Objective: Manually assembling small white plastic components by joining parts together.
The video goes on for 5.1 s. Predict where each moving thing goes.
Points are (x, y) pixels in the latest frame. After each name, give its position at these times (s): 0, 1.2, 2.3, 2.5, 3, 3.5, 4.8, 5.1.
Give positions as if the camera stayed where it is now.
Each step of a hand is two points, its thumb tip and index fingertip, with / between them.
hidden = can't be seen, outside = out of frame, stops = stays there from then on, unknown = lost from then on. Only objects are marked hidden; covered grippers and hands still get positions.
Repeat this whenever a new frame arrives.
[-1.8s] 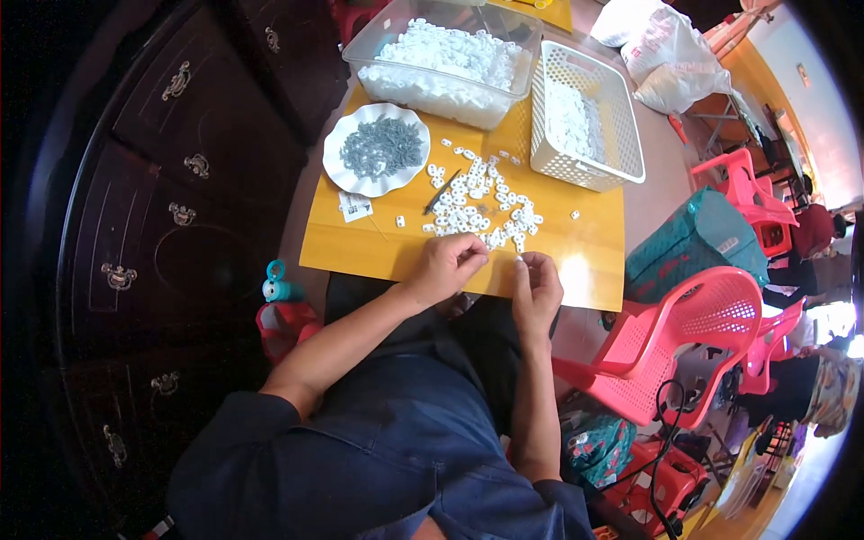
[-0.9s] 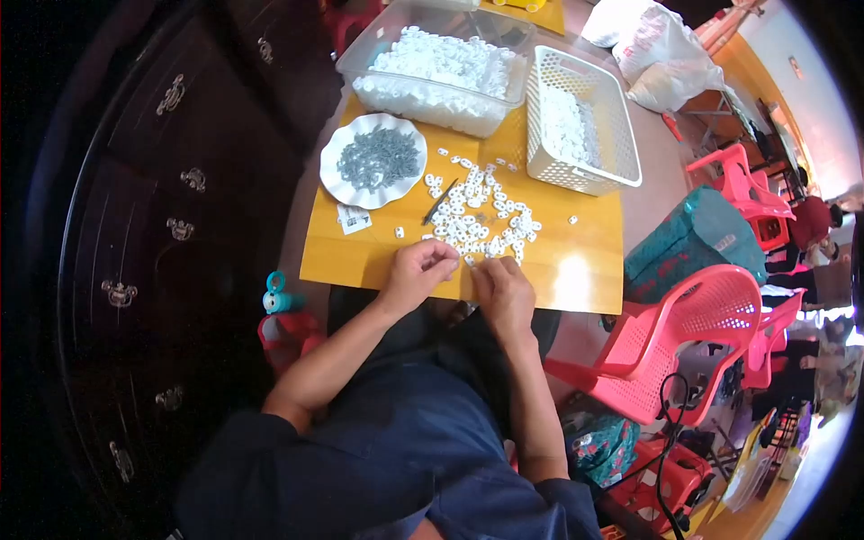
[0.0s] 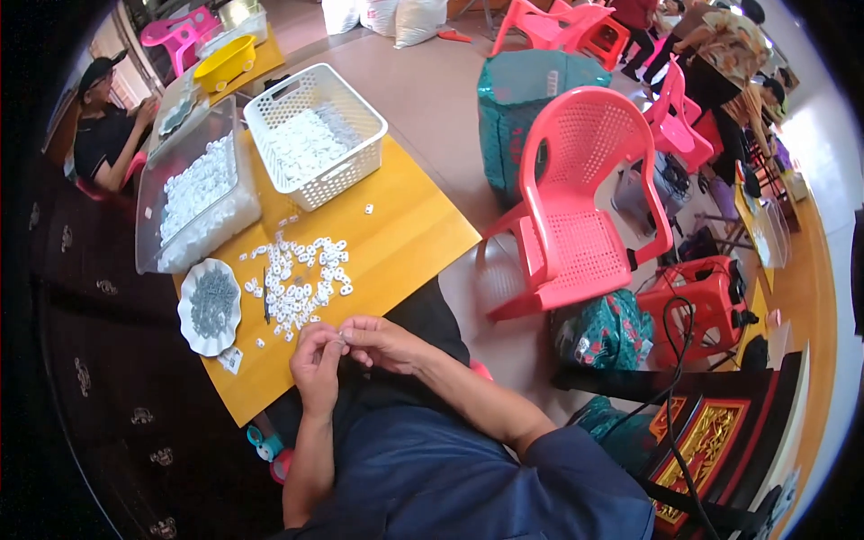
small white plastic base piece: (340, 335) (348, 338) (348, 335) (347, 337) (348, 337) (349, 337) (359, 317) (364, 309)
left hand: (339, 341)/(338, 343) (337, 342)/(335, 338) (342, 341)/(340, 336) (340, 342)/(338, 337) (336, 339)/(333, 333) (337, 337)/(333, 332) (329, 317)/(326, 302) (332, 301)/(331, 285)
right hand: (345, 330)/(344, 339) (355, 325)/(351, 321) (353, 326)/(351, 340) (354, 329)/(347, 334) (353, 328)/(346, 331) (351, 332)/(348, 328) (361, 315)/(362, 308) (366, 307)/(362, 301)

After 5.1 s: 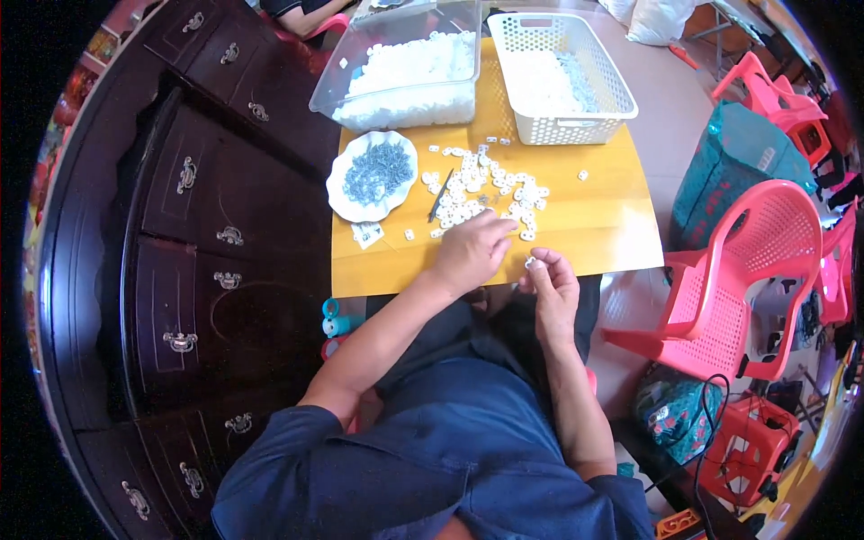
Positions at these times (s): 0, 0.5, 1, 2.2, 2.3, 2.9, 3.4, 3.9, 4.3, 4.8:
small white plastic base piece: (531, 262) (539, 259) (534, 261) (533, 262) (533, 262) (549, 259) (554, 256) (557, 257) (552, 261) (524, 267)
small white plastic cover piece: (528, 235) (528, 236) (505, 241) (498, 251) (496, 251) hidden hidden (553, 312) (538, 298) (504, 254)
left hand: (506, 237)/(513, 222) (524, 243)/(528, 234) (502, 247)/(505, 237) (503, 257)/(505, 248) (502, 258)/(503, 251) (549, 337)/(546, 331) (553, 326)/(551, 317) (552, 317)/(550, 308) (536, 297)/(542, 289) (497, 256)/(505, 245)
right hand: (534, 261)/(532, 253) (545, 258)/(541, 251) (540, 259)/(536, 255) (539, 262)/(537, 256) (539, 262)/(537, 256) (556, 257)/(553, 251) (561, 258)/(556, 249) (567, 258)/(562, 249) (558, 260)/(555, 252) (532, 265)/(528, 258)

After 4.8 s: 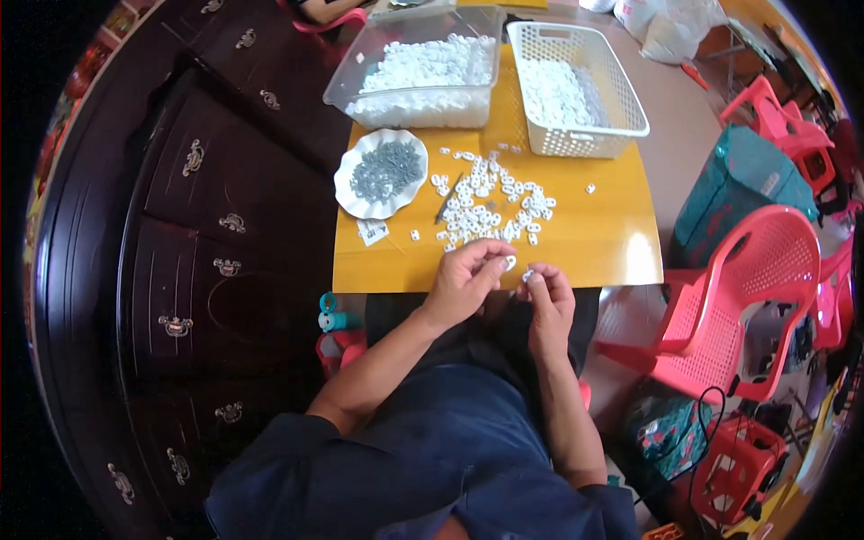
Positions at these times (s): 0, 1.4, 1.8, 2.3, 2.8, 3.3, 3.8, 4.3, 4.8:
small white plastic base piece: (528, 275) (510, 280) (509, 280) (510, 278) (509, 282) (506, 283) (507, 281) (512, 280) (537, 265)
small white plastic cover piece: (509, 262) (508, 265) (509, 269) (510, 275) (508, 281) (506, 282) (507, 280) (512, 279) (537, 264)
left hand: (503, 263)/(511, 253) (500, 264)/(505, 256) (503, 269)/(507, 260) (504, 275)/(509, 266) (509, 290)/(517, 268) (508, 292)/(517, 271) (510, 288)/(516, 271) (513, 288)/(517, 267) outside
right hand: (535, 275)/(532, 268) (517, 280)/(513, 272) (515, 280)/(512, 272) (512, 278)/(507, 270) (520, 277)/(509, 277) (518, 278)/(505, 280) (518, 278)/(506, 282) (524, 277)/(509, 280) (551, 262)/(541, 268)

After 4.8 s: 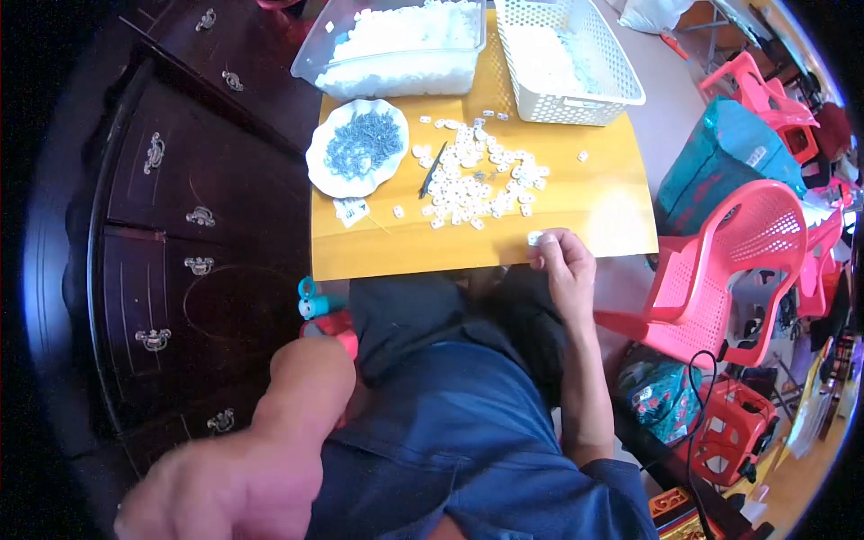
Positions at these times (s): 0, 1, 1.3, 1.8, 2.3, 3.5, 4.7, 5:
small white plastic base piece: (535, 239) hidden hidden hidden (581, 213) stops
small white plastic cover piece: (535, 238) hidden hidden hidden (581, 213) stops
right hand: (549, 235)/(538, 242) (515, 176)/(519, 173) (505, 174)/(510, 172) (505, 175)/(514, 172) (508, 188)/(516, 188) (496, 177)/(506, 173) (469, 249)/(476, 245) (470, 250)/(474, 245)

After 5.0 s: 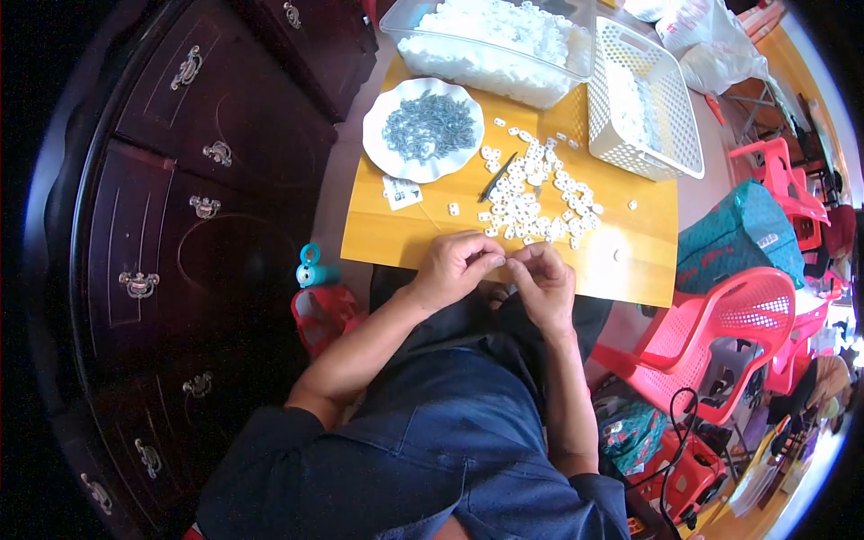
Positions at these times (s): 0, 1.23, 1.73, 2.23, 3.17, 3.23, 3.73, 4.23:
small white plastic base piece: hidden (530, 242) hidden hidden hidden hidden (540, 265) (552, 269)
left hand: (499, 260)/(498, 255) (493, 247)/(489, 247) (492, 247)/(489, 248) (493, 248)/(490, 247) (488, 245)/(490, 243) (490, 245)/(492, 244) (511, 254)/(511, 252) (530, 261)/(532, 259)
right hand: (511, 264)/(516, 260) (544, 234)/(547, 229) (531, 242)/(538, 242) (532, 242)/(539, 238) (525, 248)/(534, 247) (524, 251)/(532, 248) (543, 268)/(543, 265) (554, 273)/(555, 260)

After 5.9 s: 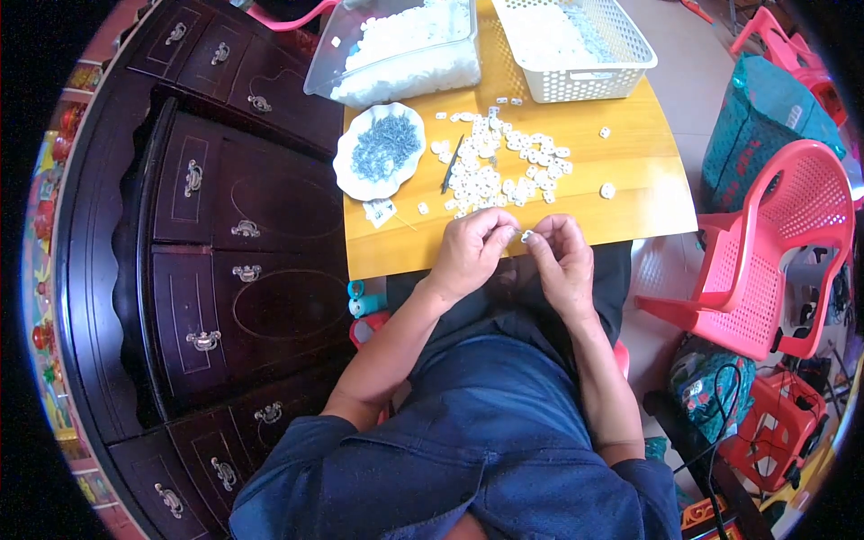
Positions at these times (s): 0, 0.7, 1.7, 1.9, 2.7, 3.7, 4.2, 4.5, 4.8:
small white plastic base piece: (527, 236) (527, 238) (551, 222) (551, 221) (550, 223) (539, 228) stops
left hand: (510, 229)/(512, 228) (517, 231)/(518, 228) (506, 191)/(507, 174) (509, 191)/(506, 180) (516, 210)/(525, 195) (524, 216)/(533, 203) stops
right hand: (532, 238)/(537, 232) (533, 238)/(540, 233) (557, 222)/(556, 212) (556, 224)/(555, 213) (556, 224)/(554, 214) (546, 229)/(543, 219) stops

